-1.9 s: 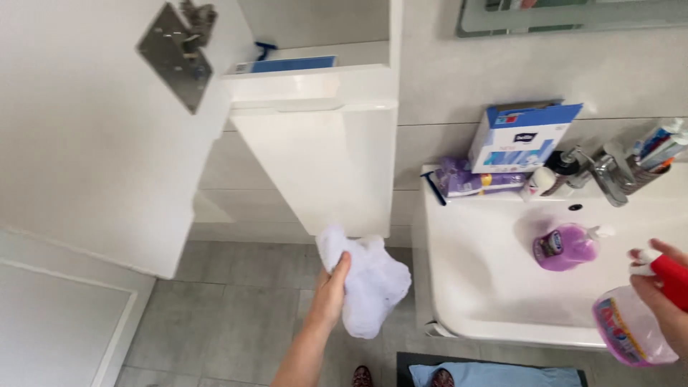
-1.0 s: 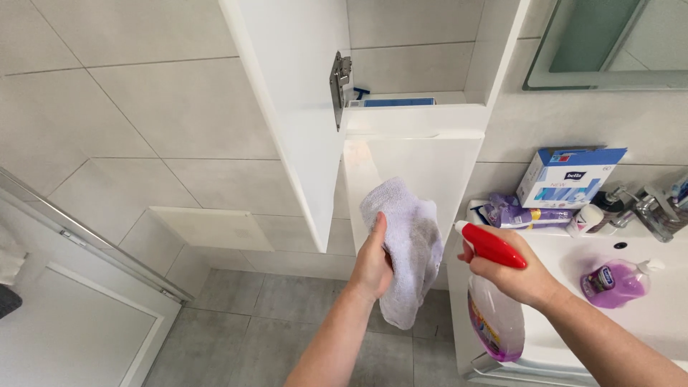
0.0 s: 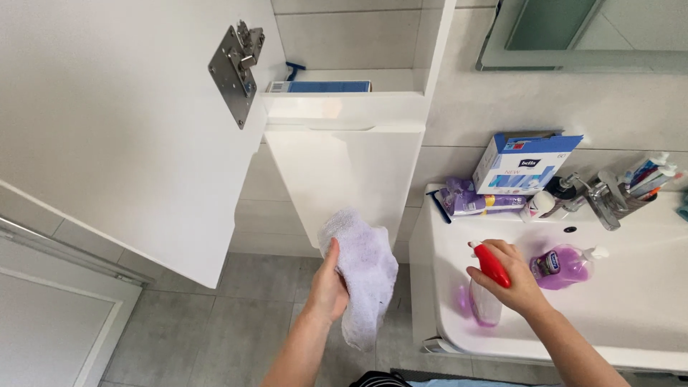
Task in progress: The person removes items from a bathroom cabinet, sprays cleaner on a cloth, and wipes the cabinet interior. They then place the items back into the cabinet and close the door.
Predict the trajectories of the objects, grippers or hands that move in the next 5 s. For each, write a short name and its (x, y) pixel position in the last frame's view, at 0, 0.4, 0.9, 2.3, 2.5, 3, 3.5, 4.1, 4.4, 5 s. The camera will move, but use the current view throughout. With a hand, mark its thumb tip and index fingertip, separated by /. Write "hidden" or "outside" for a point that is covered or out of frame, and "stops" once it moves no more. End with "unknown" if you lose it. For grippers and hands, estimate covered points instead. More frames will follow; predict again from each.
pale lavender cloth with gold stripes: (365, 273) (369, 262) (389, 203) outside outside (336, 2) (262, 84) (141, 280) (63, 164) outside
spray bottle with red trigger: (486, 290) (510, 281) hidden hidden hidden hidden hidden hidden hidden hidden
left hand: (334, 239)/(359, 235) (332, 237)/(358, 233) (362, 145)/(363, 153) (291, 191)/(306, 174) (289, 197)/(307, 185) (288, 221)/(309, 207) outside outside/(46, 159) outside/(52, 171) outside/(54, 172)
right hand: (467, 273)/(469, 251) (469, 285)/(461, 262) (409, 208)/(400, 192) outside outside outside outside (136, 242)/(123, 189) outside unknown

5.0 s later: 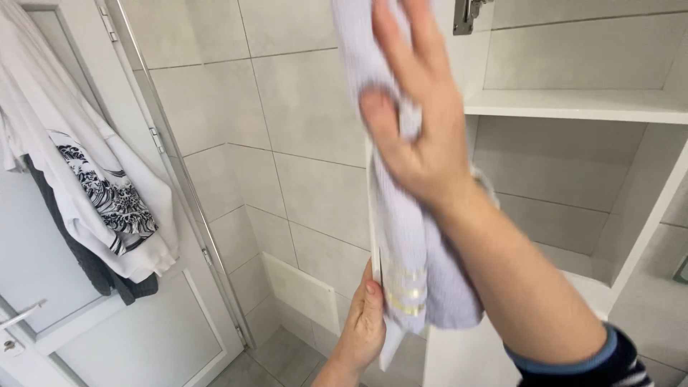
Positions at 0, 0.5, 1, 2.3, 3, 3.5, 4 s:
pale lavender cloth with gold stripes: (409, 210) (438, 172) (403, 298) (565, 319) outside outside outside
slim white, blue and pink Veet box: (511, 243) (511, 243) (511, 243) (511, 243) (527, 261) (582, 222) outside
left hand: (370, 279)/(391, 243) (372, 285)/(390, 247) (359, 286)/(401, 257) (567, 344)/(571, 338) (566, 282)/(536, 261) (600, 204)/(576, 188) (543, 362)/outside
right hand: (377, 85)/(377, 30) (463, 29)/(471, 13) (398, 294)/(420, 254) (567, 339)/(578, 319) outside outside outside

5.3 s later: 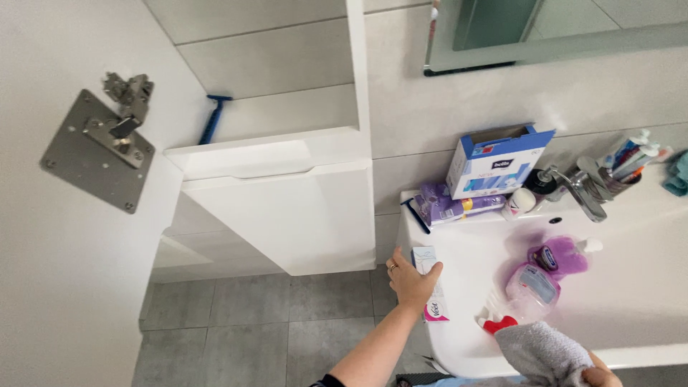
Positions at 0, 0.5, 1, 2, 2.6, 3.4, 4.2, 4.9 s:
pale lavender cloth with gold stripes: hidden hidden hidden (311, 185) (316, 191) (307, 175) (333, 182) (322, 180)
slim white, blue and pink Veet box: (430, 283) (410, 286) stops
blue disposable razor: (213, 117) (213, 117) (197, 115) (152, 109) (150, 126) (186, 124) (162, 116) (156, 112)
left hand: (441, 266)/(400, 251) (268, 104)/(263, 90) (229, 116)/(228, 115) (159, 120)/(141, 104) (154, 141)/(143, 122) (191, 139)/(183, 126) (168, 133)/(165, 118) (162, 127)/(163, 110)

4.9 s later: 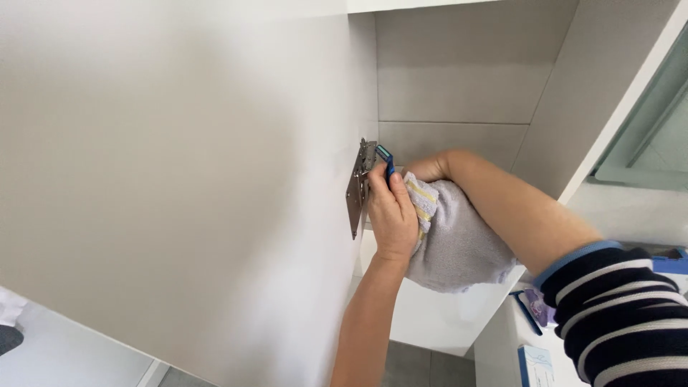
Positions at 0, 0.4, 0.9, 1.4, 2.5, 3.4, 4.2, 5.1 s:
pale lavender cloth with gold stripes: (454, 239) (450, 227) (482, 205) (553, 357) outside (427, 367) (450, 330) (437, 322)
blue disposable razor: (387, 162) (392, 162) (404, 153) (412, 156) (391, 177) stops
blue disposable razor: (527, 313) (527, 313) (527, 313) (527, 313) (527, 313) (517, 298) (543, 84) hidden
left hand: (394, 174)/(390, 162) (397, 176)/(396, 164) (405, 168)/(403, 159) (403, 171)/(406, 167) (478, 342)/(475, 344) (409, 329)/(406, 344) (444, 273)/(428, 275) (431, 267)/(421, 265)
right hand: (407, 177)/(409, 181) (391, 173)/(392, 179) (508, 163)/(508, 159) (583, 343)/(589, 341) (588, 366)/(575, 373) (521, 311)/(518, 312) (544, 95)/(553, 86) unknown

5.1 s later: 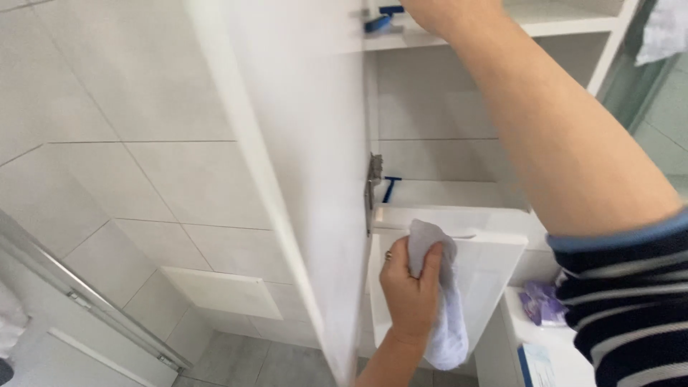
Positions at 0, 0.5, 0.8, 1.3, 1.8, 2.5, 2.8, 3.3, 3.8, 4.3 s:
pale lavender cloth with gold stripes: (443, 296) (451, 315) (458, 329) (432, 336) (435, 353) (437, 349) (425, 344) (424, 347) (421, 338) (453, 336)
slim white, blue and pink Veet box: (536, 367) (536, 367) (533, 382) (509, 144) (448, 167) (434, 192) (424, 198) stops
blue disposable razor: (390, 188) (390, 188) (390, 188) (390, 188) (390, 188) (390, 188) (390, 188) (388, 181) (386, 174) (393, 180)
blue and white Bella box: (643, 272) (643, 272) (643, 272) (643, 272) (643, 272) (643, 272) (643, 272) (643, 272) (643, 272) (617, 279)
left hand: (435, 247)/(425, 248) (444, 271)/(431, 269) (438, 285)/(428, 294) (424, 301)/(416, 313) (424, 303)/(414, 315) (425, 301)/(414, 316) (418, 301)/(406, 317) (415, 302)/(405, 316) (414, 298)/(407, 310) (438, 300)/(437, 300)

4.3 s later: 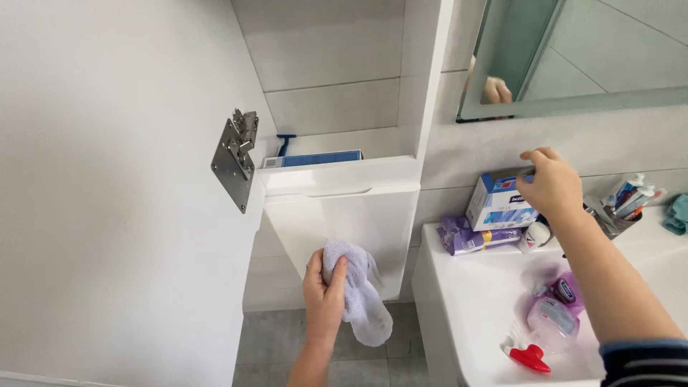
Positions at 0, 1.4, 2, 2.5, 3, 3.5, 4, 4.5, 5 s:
pale lavender cloth with gold stripes: (360, 292) (368, 381) (356, 368) outside (344, 360) (332, 373) (334, 362) (337, 362) (360, 332)
blue and white Bella box: (505, 201) (442, 350) (424, 321) (407, 337) (386, 117) (363, 74) (375, 94) (386, 96) (397, 105)
left hand: (341, 261)/(342, 261) (399, 358)/(407, 292) (391, 334)/(382, 284) (365, 326)/(373, 284) (342, 293)/(342, 262) (340, 297)/(342, 280) (344, 298)/(345, 283) (340, 286)/(337, 287) (346, 285)/(351, 295)
right hand: (519, 181)/(518, 160) (480, 302)/(472, 302) (449, 315)/(425, 277) (440, 380)/(406, 308) (416, 120)/(420, 70) (354, 87)/(356, 57) (356, 95)/(377, 84) (362, 109)/(392, 79) (490, 215)/(484, 211)

